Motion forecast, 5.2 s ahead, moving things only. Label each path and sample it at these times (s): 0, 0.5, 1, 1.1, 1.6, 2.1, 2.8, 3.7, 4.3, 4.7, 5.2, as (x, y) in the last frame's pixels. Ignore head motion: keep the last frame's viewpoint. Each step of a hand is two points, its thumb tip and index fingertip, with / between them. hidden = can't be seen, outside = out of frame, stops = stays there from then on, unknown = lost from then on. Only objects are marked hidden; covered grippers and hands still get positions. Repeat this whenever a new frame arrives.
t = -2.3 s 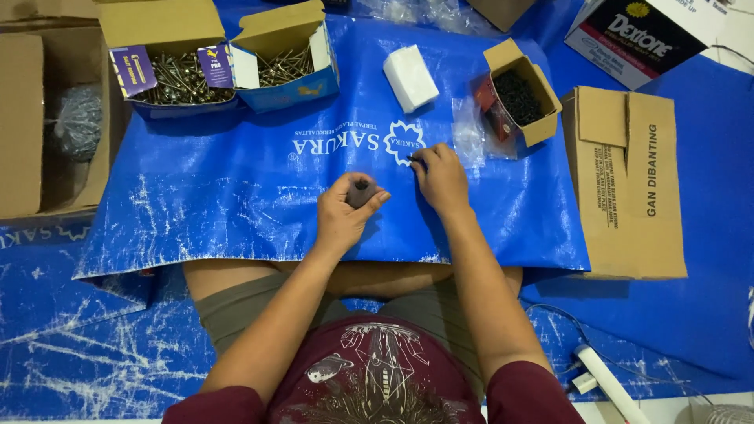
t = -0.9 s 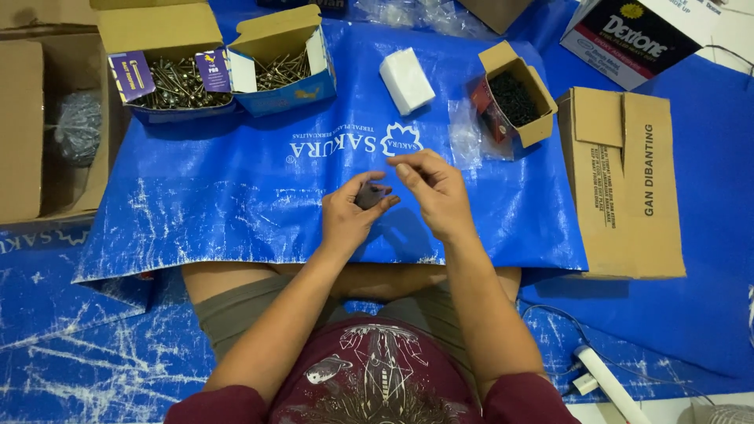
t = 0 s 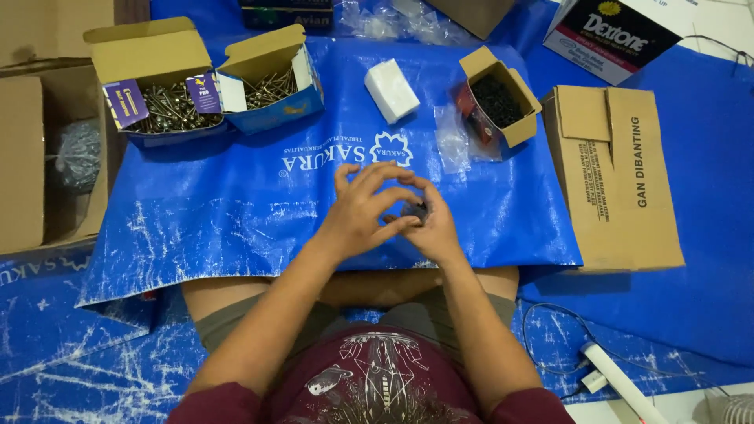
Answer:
small plastic bag of black screws: (413, 212) (419, 220) (424, 229) (439, 225) (460, 228) (483, 208) (499, 208) stops
left hand: (419, 221)/(413, 201) (430, 253)/(440, 239) (397, 204)/(417, 209) (435, 217)/(435, 203) (460, 232)/(455, 213) (497, 158)/(495, 140) (485, 117)/(495, 96) (484, 117)/(493, 107) (478, 113)/(489, 112) (477, 113)/(492, 106) (489, 96)/(498, 87)
right hand: (387, 219)/(400, 179) (405, 253)/(403, 217) (409, 248)/(411, 212) (421, 240)/(428, 214) (430, 240)/(438, 218) (460, 202)/(479, 187) (472, 206)/(493, 191) (470, 207)/(489, 193) stops

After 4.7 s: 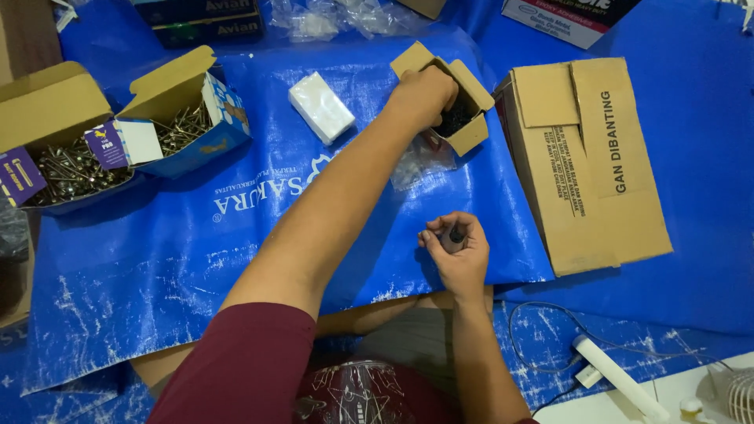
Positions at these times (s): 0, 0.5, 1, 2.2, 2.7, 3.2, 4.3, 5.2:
small plastic bag of black screws: (454, 238) (452, 240) (436, 245) (459, 246) (463, 246) (452, 245) (455, 246) (442, 246)
handful of black screws: hidden (428, 97) (327, 175) (326, 188) (326, 188) hidden hidden (327, 184)
black screw: hidden hidden (343, 262) (343, 262) (343, 262) (320, 252) hidden hidden
left hand: (428, 116)/(443, 107) (429, 106)/(439, 93) (331, 193)/(337, 176) (414, 163)/(418, 161) (399, 188)/(397, 188) (358, 208)/(363, 210) (353, 173)/(353, 175) (338, 189)/(332, 179)
right hand: (426, 236)/(443, 221) (424, 240)/(441, 224) (412, 242)/(426, 228) (434, 238)/(448, 229) (440, 237)/(452, 229) (429, 240)/(442, 231) (429, 239)/(442, 230) (418, 240)/(431, 231)

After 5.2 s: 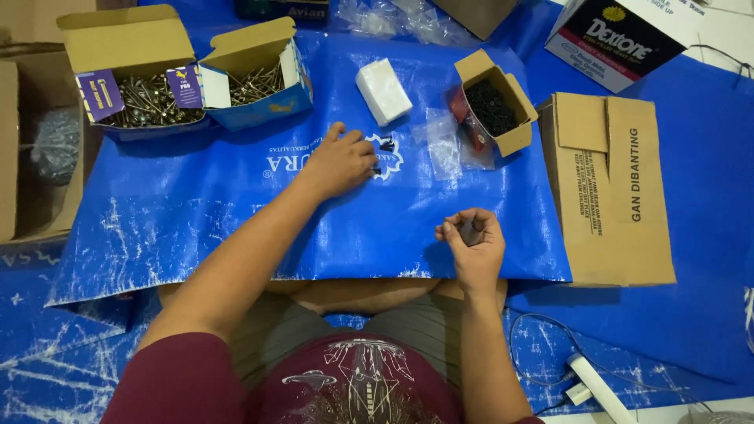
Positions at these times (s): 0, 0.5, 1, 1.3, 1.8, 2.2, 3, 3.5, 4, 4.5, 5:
small plastic bag of black screws: (470, 232) (454, 234) (453, 234) (456, 235) (452, 234) (452, 232) (436, 232) (400, 202) (397, 195) stops
left hand: (374, 170)/(371, 160) (367, 162)/(364, 156) (354, 168)/(357, 158) (357, 161)/(355, 155) (351, 154)/(351, 152) (347, 152)/(347, 152) (353, 148)/(353, 144) (388, 158)/(390, 151) (393, 170)/(395, 167) (390, 175)/(396, 171) (404, 178)/(404, 172)
right hand: (448, 223)/(461, 216) (429, 226)/(444, 221) (429, 227)/(443, 221) (430, 228)/(444, 221) (427, 227)/(441, 221) (427, 227)/(441, 220) (411, 228)/(423, 221) (374, 201)/(388, 194) (365, 194)/(378, 184) stops

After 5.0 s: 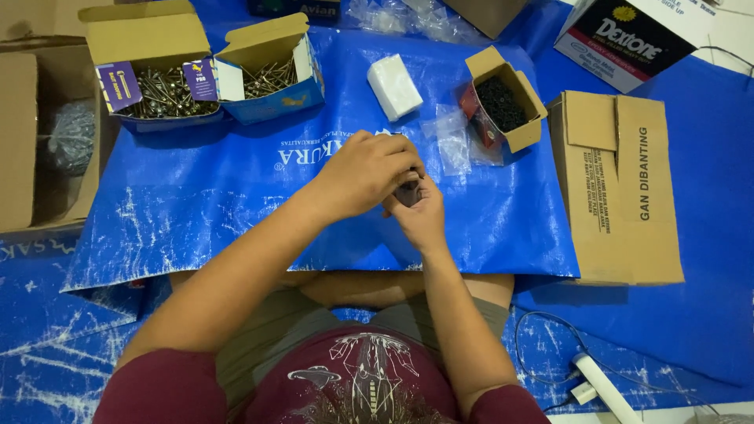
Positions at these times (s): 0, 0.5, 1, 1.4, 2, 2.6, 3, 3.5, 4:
small plastic bag of black screws: (408, 192) (409, 194) (411, 196) (410, 195) (397, 214) (366, 215) (351, 209) (348, 197) (350, 203)
left hand: (414, 175)/(415, 170) (415, 177)/(415, 172) (417, 175)/(420, 172) (415, 181)/(420, 166) (392, 216)/(386, 208) (384, 218)/(380, 204) (377, 207)/(367, 198) (376, 202)/(360, 180) (378, 207)/(365, 187)
right hand: (378, 190)/(387, 182) (380, 188)/(387, 179) (380, 191)/(391, 181) (381, 194)/(395, 179) (379, 220)/(402, 187) (387, 238)/(397, 197) (402, 207)/(400, 172) (388, 163)/(379, 151) (391, 176)/(379, 163)

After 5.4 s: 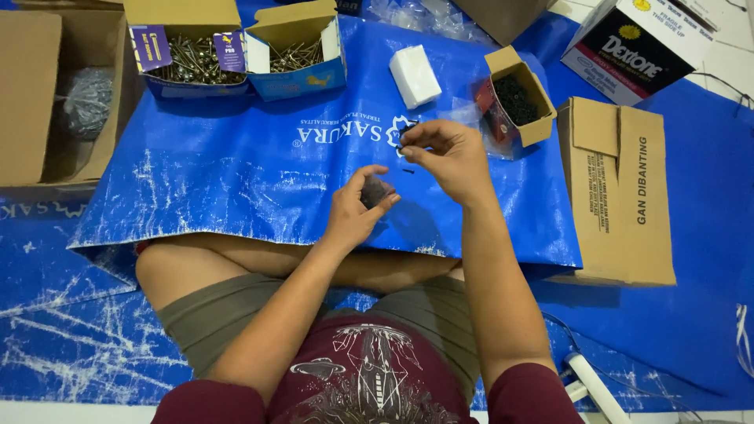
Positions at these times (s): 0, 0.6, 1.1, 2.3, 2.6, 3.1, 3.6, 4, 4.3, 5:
left hand: (399, 199)/(386, 172) (400, 196)/(388, 171) (400, 193)/(388, 169) (391, 207)/(387, 179) (401, 211)/(384, 171) (400, 208)/(385, 189) (398, 207)/(390, 192) (396, 206)/(388, 201) (398, 208)/(391, 196) (398, 207)/(390, 192)
right hand: (403, 154)/(409, 135) (392, 169)/(391, 156) (391, 165)/(392, 153) (457, 200)/(453, 182) (455, 205)/(455, 200) (420, 178)/(424, 175) (415, 175)/(414, 170) (416, 172)/(414, 166) (417, 151)/(415, 145) (424, 182)/(420, 151)

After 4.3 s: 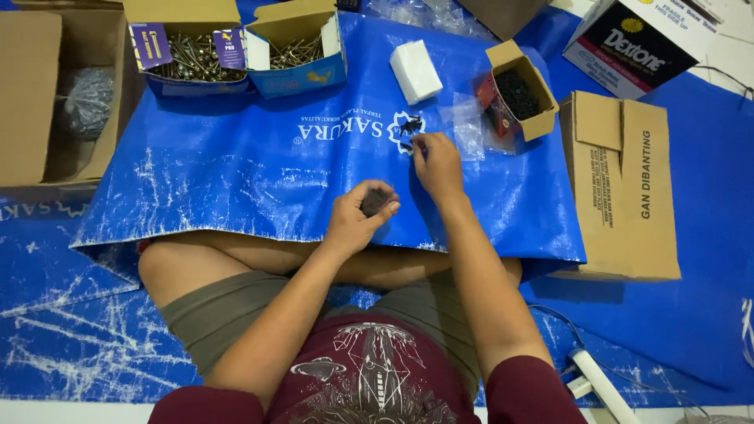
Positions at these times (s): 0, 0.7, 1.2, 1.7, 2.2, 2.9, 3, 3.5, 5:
right hand: (416, 149)/(414, 143) (424, 179)/(419, 149) (416, 165)/(406, 142) (413, 156)/(405, 147) (420, 145)/(419, 134) (427, 164)/(427, 148) (428, 172)/(430, 156) (410, 158)/(403, 143) (413, 145)/(419, 133)

